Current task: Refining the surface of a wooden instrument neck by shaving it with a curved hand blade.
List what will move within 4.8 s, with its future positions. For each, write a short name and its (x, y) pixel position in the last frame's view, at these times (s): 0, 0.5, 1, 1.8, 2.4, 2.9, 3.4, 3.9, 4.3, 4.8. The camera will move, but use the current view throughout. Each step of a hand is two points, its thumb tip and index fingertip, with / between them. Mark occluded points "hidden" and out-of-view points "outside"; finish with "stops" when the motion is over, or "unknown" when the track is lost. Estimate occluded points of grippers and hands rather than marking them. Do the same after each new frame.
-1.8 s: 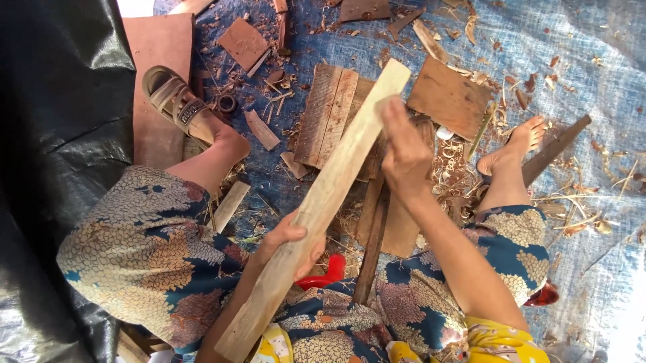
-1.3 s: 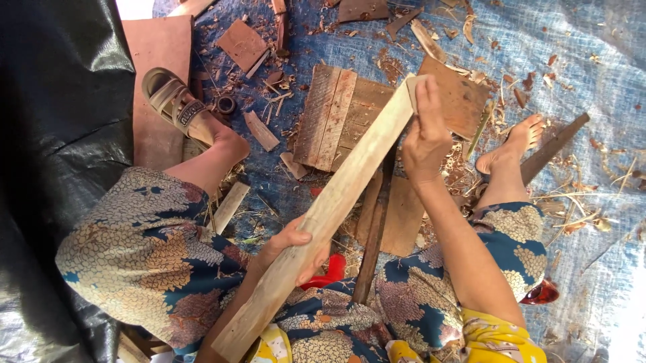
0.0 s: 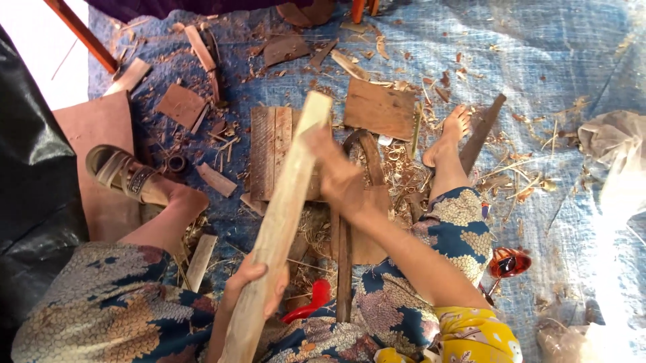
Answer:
long pale wooden slat: (277, 232) (270, 228) (278, 230) (276, 229) (274, 232) (263, 245) (258, 246) (263, 251) (262, 243) (262, 237)
small piece of sandpaper: (313, 137) (315, 124) (335, 109) (319, 118) (314, 124) (309, 138) (305, 145) (315, 132) (293, 156) (309, 127)
left hand: (266, 268)/(285, 239) (253, 268)/(278, 239) (258, 275)/(285, 250) (259, 268)/(283, 241) (243, 261)/(280, 237) (235, 237)/(276, 226) (244, 251)/(273, 230) (252, 251)/(283, 233) (248, 246)/(277, 230) (244, 251)/(275, 233)
right hand: (320, 150)/(307, 135) (324, 144)/(303, 129) (343, 130)/(333, 109) (335, 143)/(317, 117) (328, 136)/(308, 125) (317, 152)/(301, 138) (301, 151)/(296, 139) (322, 147)/(307, 131) (302, 169)/(288, 160) (318, 141)/(304, 125)

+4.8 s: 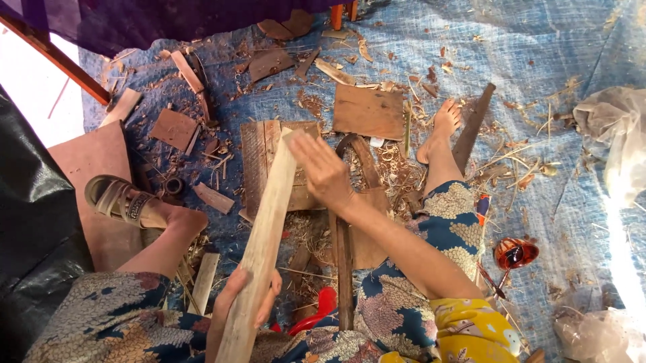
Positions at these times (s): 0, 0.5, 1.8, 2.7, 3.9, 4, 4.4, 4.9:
long pale wooden slat: (259, 254) (253, 250) (260, 260) (267, 264) (261, 268) (263, 268) (272, 269) (273, 263)
small piece of sandpaper: (295, 141) (275, 168) (327, 116) (299, 147) (285, 170) (285, 173) (302, 145) (296, 166)
left hand: (243, 270)/(272, 249) (235, 268)/(268, 269) (244, 271)/(284, 259) (256, 278)/(284, 251) (245, 263)/(276, 285) (240, 262)/(277, 288) (261, 277)/(288, 254) (264, 278)/(284, 242)
right hand: (305, 154)/(289, 140) (284, 177)/(266, 169) (341, 141)/(324, 113) (307, 156)/(288, 147) (292, 185)/(272, 168) (292, 185)/(273, 172) (313, 153)/(293, 145) (307, 174)/(285, 164)

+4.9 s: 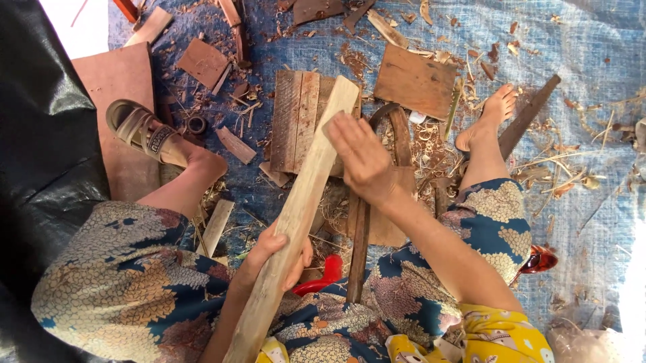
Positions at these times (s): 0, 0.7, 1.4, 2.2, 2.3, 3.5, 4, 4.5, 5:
long pale wooden slat: (293, 224) (294, 228) (297, 231) (302, 226) (299, 224) (307, 229) stops
small piece of sandpaper: (336, 127) (339, 120) (350, 103) (365, 88) (359, 101) (369, 91) (349, 110) (349, 100) (350, 96)
left hand: (283, 237)/(308, 205) (286, 240)/(308, 206) (290, 241)/(312, 207) (302, 245)/(312, 203) stops
right hand: (345, 138)/(325, 122) (344, 133)/(327, 114) (359, 115)/(341, 97) (372, 103)/(356, 80) (367, 118)/(347, 95) (372, 109)/(363, 81) (349, 129)/(340, 106) (349, 113)/(341, 92) (350, 114)/(342, 93)

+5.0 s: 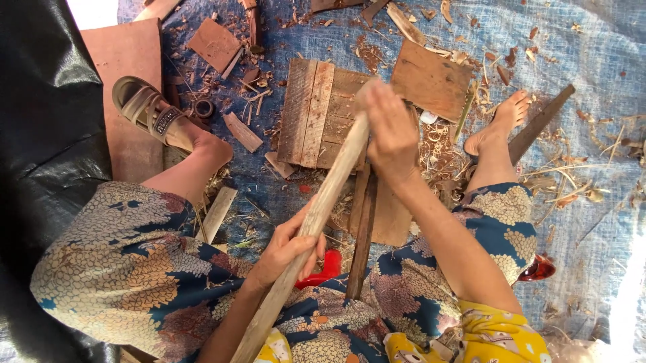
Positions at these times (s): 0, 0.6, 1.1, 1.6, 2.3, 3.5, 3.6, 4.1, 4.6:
small piece of sandpaper: (369, 94) (383, 87) (352, 115) (374, 92) (389, 83) (362, 103) (379, 88) (429, 72) (387, 83)
left hand: (312, 240)/(323, 198) (317, 243)/(327, 200) (318, 237)/(318, 191) (323, 240)/(323, 194) (314, 235)/(330, 196) (294, 230)/(320, 203) (298, 232)/(323, 203) (300, 234)/(329, 208) (308, 239)/(327, 200)
right hand: (368, 112)/(362, 90) (380, 104)/(379, 80) (354, 128)/(343, 110) (382, 106)/(371, 87) (395, 99)/(384, 76) (374, 119)/(356, 100) (393, 111)/(375, 86) (428, 96)/(433, 64) (398, 103)/(386, 78)

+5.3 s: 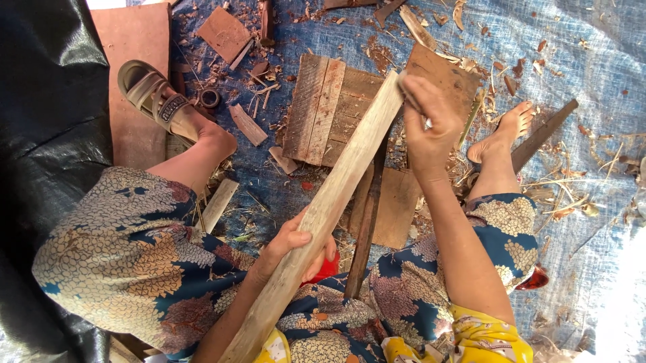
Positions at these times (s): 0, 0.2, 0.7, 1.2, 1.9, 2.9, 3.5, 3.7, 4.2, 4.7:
long pale wooden slat: (320, 219) (318, 219) (308, 216) (306, 218) (311, 219) (300, 218) stops
small piece of sandpaper: (408, 92) (405, 89) (363, 119) (372, 105) (431, 82) (342, 146) (364, 111) (344, 138) (364, 107) (368, 106)
left hand: (306, 230)/(332, 201) (304, 228)/(330, 202) (296, 223)/(326, 205) (293, 220)/(326, 216) (301, 228)/(332, 200) (292, 222)/(318, 192) (297, 223)/(320, 192) (297, 220)/(318, 189) (298, 224)/(320, 192) (296, 226)/(319, 194)
right hand: (408, 94)/(405, 77) (409, 94)/(404, 76) (367, 130)/(356, 117) (379, 117)/(368, 100) (430, 97)/(429, 69) (344, 158)/(331, 143) (372, 126)/(356, 108) (353, 145)/(334, 134) (372, 121)/(357, 102) (376, 122)/(361, 100)

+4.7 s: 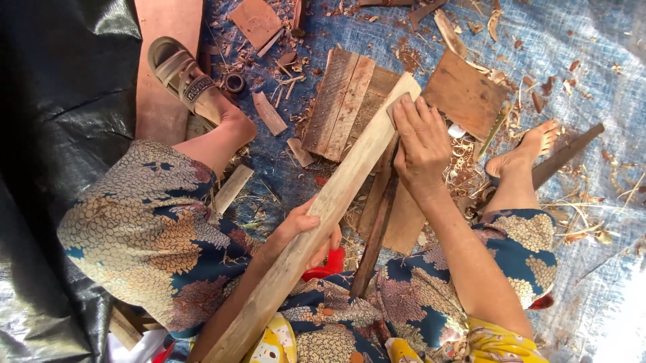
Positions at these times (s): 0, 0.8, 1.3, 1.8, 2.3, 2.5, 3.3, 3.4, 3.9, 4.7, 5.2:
small piece of sandpaper: (400, 109) (350, 161) (362, 149) (395, 113) (413, 102) (389, 115) (354, 156) (358, 148) (347, 167) (431, 89) (415, 91)
left hand: (317, 220)/(340, 191) (319, 220)/(335, 184) (327, 226)/(337, 182) (330, 233)/(336, 183) (333, 234)/(341, 184) (330, 236)/(343, 183) (332, 231)/(337, 180) (329, 231)/(335, 183) (328, 226)/(331, 178) (334, 237)/(344, 189) (338, 241)/(348, 194)
right hand: (406, 125)/(394, 102) (362, 179)/(343, 160) (363, 161)/(354, 144) (394, 124)/(388, 106) (423, 114)/(407, 95) (399, 126)/(382, 109) (365, 173)/(346, 152) (362, 170)/(351, 145) (353, 186)/(335, 170) (446, 103)/(431, 75) (418, 106)/(409, 86)

